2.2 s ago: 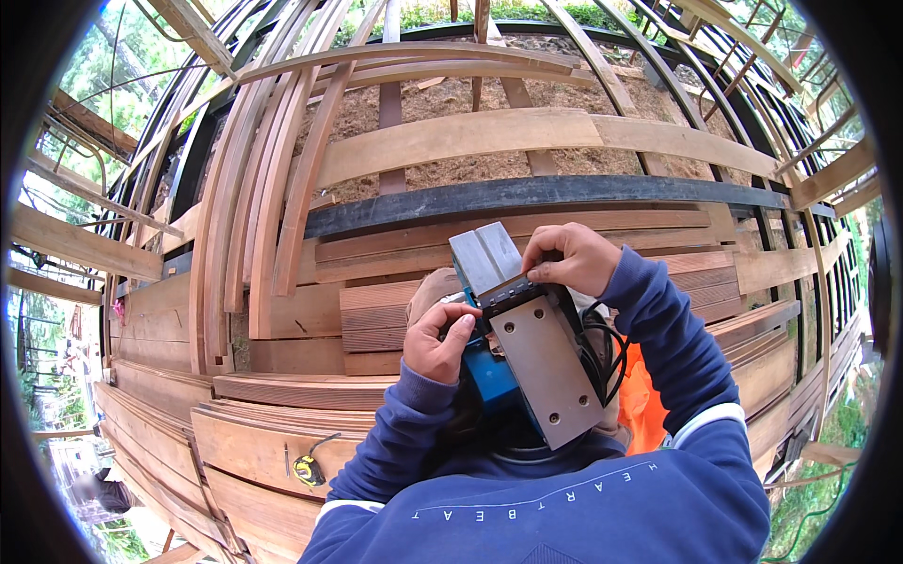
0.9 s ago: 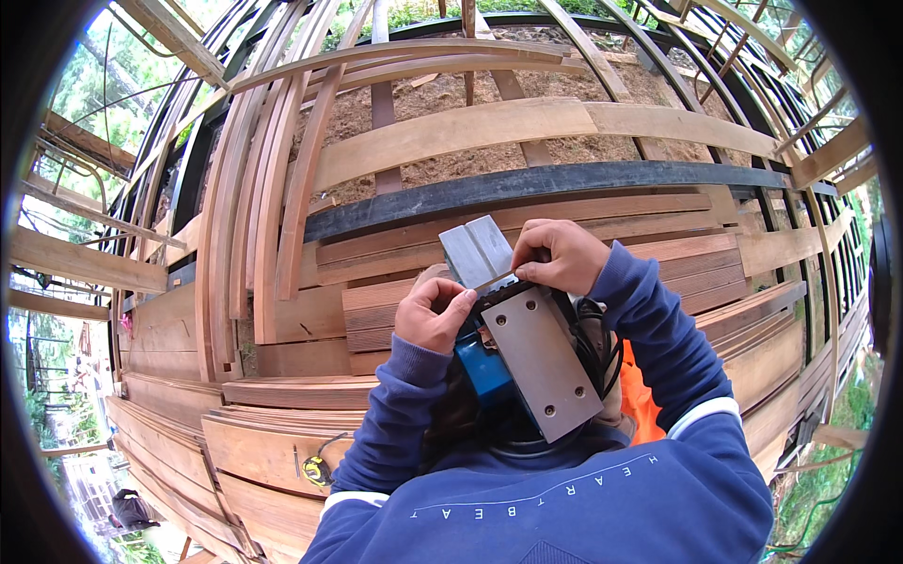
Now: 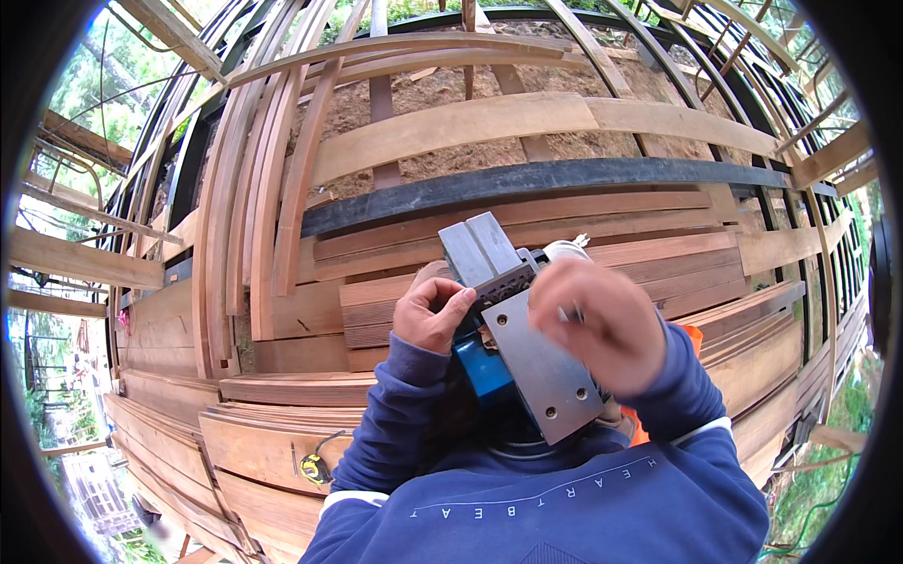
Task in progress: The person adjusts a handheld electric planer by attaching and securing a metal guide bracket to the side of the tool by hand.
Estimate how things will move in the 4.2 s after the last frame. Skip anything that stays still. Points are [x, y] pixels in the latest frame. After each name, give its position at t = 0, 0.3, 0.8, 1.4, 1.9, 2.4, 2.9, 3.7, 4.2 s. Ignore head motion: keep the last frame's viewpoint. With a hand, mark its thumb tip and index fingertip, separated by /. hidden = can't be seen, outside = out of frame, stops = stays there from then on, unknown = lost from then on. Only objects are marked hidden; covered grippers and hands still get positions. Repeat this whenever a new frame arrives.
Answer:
blue electric planer with metal sole: [518, 331] [511, 331] [517, 331] [510, 350] [480, 360] [509, 339] [502, 343] stops
left hand: [470, 290]/[466, 294] [463, 291]/[458, 295] [466, 293]/[462, 294] [468, 317]/[465, 316] [436, 339]/[432, 339] [463, 303]/[461, 301] [458, 305]/[454, 306] stops
right hand: [547, 331]/[535, 320] [597, 522]/[600, 519] [542, 277]/[546, 250] [572, 332]/[570, 283] [551, 338]/[548, 286] [553, 293]/[545, 260] [521, 283]/[520, 254] [517, 282]/[515, 263] [515, 283]/[515, 262]

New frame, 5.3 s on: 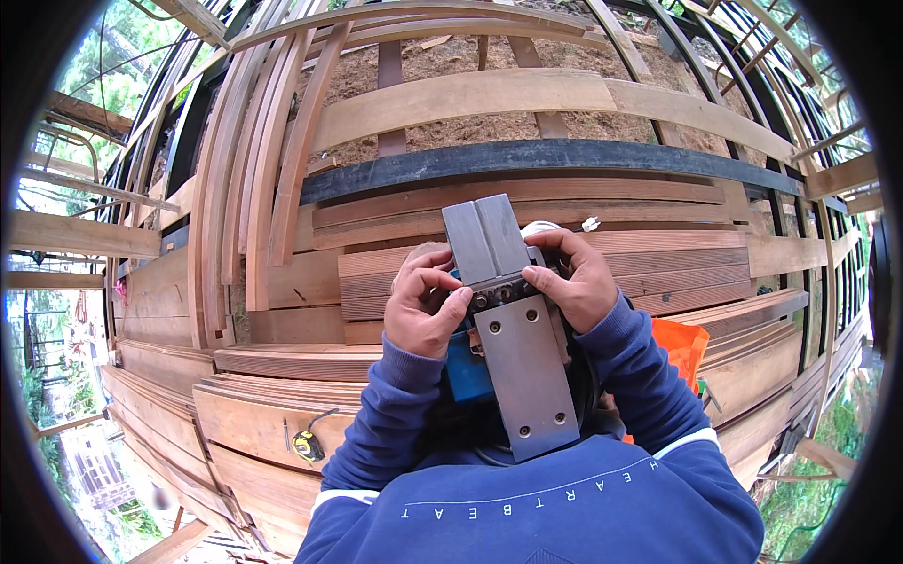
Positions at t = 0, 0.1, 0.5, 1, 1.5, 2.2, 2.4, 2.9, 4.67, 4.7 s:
left hand: [466, 291]/[458, 285] [466, 291]/[458, 285] [466, 292]/[457, 286] [467, 296]/[454, 286] [470, 303]/[451, 283] [471, 301]/[453, 282] [470, 300]/[453, 282] [471, 298]/[455, 283] [472, 305]/[478, 300] [472, 305]/[478, 301]
right hand: [525, 272]/[527, 246] [525, 273]/[527, 245] [525, 274]/[527, 246] [528, 283]/[529, 245] [525, 286]/[529, 238] [552, 293]/[540, 272] [552, 301]/[534, 287] [554, 293]/[541, 284] [558, 287]/[547, 273] [558, 287]/[548, 273]

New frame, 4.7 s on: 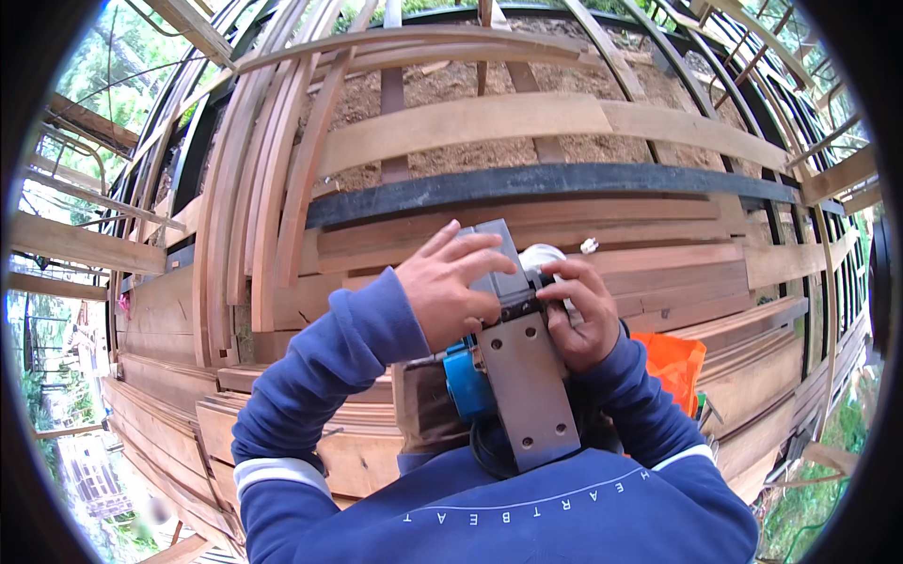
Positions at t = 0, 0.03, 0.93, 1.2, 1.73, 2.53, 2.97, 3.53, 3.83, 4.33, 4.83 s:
left hand: [474, 326]/[480, 321] [475, 326]/[481, 322] [474, 322]/[481, 321] [474, 320]/[480, 324] [470, 322]/[483, 320] [468, 318]/[479, 316] [474, 319]/[480, 320] [464, 320]/[476, 321] [468, 318]/[480, 318] [469, 318]/[483, 314] [467, 316]/[450, 276]

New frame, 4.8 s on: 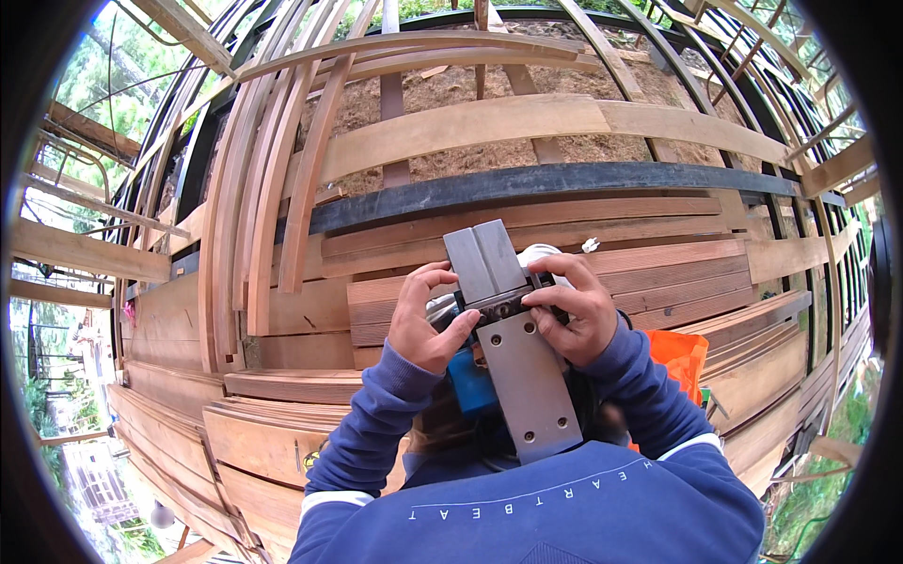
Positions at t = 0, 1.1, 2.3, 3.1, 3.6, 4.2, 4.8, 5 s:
left hand: [468, 314]/[451, 276] [461, 312]/[459, 304] [464, 312]/[461, 302] [469, 311]/[462, 303] [463, 311]/[458, 302] [467, 323]/[467, 309] [471, 321]/[477, 315] [471, 316]/[479, 317]
right hand: [546, 311]/[533, 299] [545, 301]/[536, 295] [542, 303]/[534, 306] [542, 298]/[538, 298] [542, 299]/[533, 300] [541, 298]/[536, 301] [553, 284]/[536, 278] [562, 284]/[549, 276]

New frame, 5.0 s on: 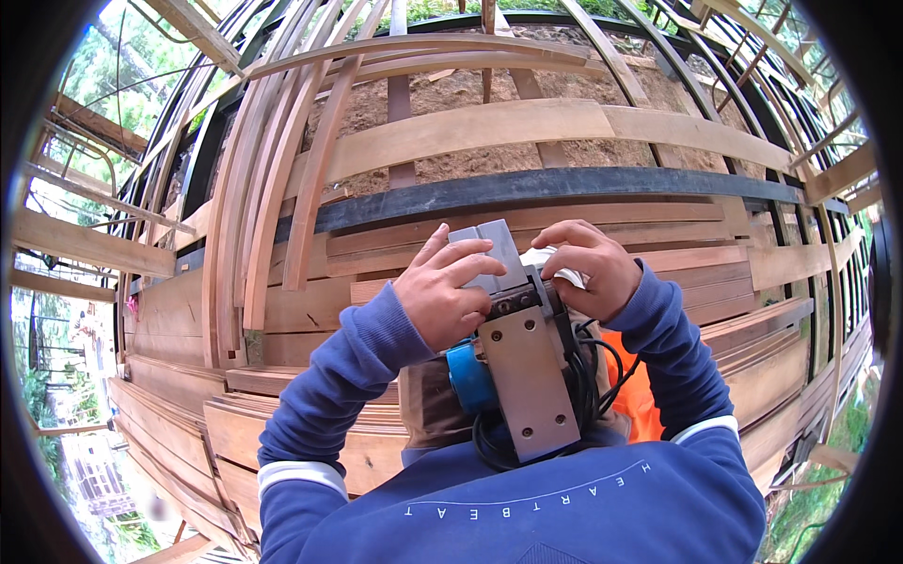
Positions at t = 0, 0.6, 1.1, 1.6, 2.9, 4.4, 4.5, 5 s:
blue electric planer with metal sole: [514, 343] [512, 344] [513, 342] [509, 342] [519, 342] [564, 307] [565, 295] [564, 266]
left hand: [472, 313]/[480, 314] [472, 320]/[473, 313] [474, 312]/[483, 311] [452, 303]/[452, 299] [399, 324]/[401, 319] [384, 455]/[377, 460] [386, 451]/[378, 456] [382, 446]/[378, 451]
right hand: [562, 284]/[549, 275] [565, 286]/[559, 277] [565, 288]/[558, 277] [560, 301]/[553, 287] [559, 305]/[558, 273] [583, 266]/[576, 227] [584, 257]/[576, 223] [582, 207]/[562, 218]

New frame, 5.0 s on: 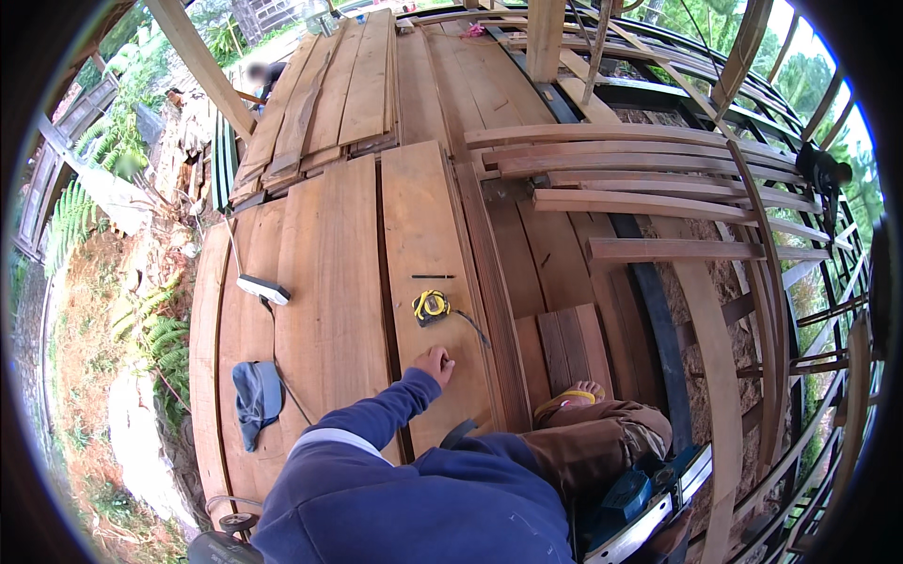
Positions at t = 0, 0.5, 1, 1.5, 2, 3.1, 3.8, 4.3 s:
small thin metal nail: hidden hidden [634, 537] [661, 525] [664, 523] [672, 511] [675, 503] [670, 488]
left hand: [453, 363]/[445, 358] [625, 423]/[626, 411] [638, 524]/[651, 506] [662, 481]/[684, 445] [662, 477]/[680, 444] [662, 477]/[665, 450] [659, 476]/[671, 454] [666, 474]/[665, 467]
right hand: [693, 510]/[682, 495] [676, 535]/[688, 527] [624, 547]/[643, 539] [655, 532]/[669, 526] [658, 530]/[668, 525] [668, 519]/[671, 519] [665, 519]/[677, 508] [662, 517]/[674, 504]

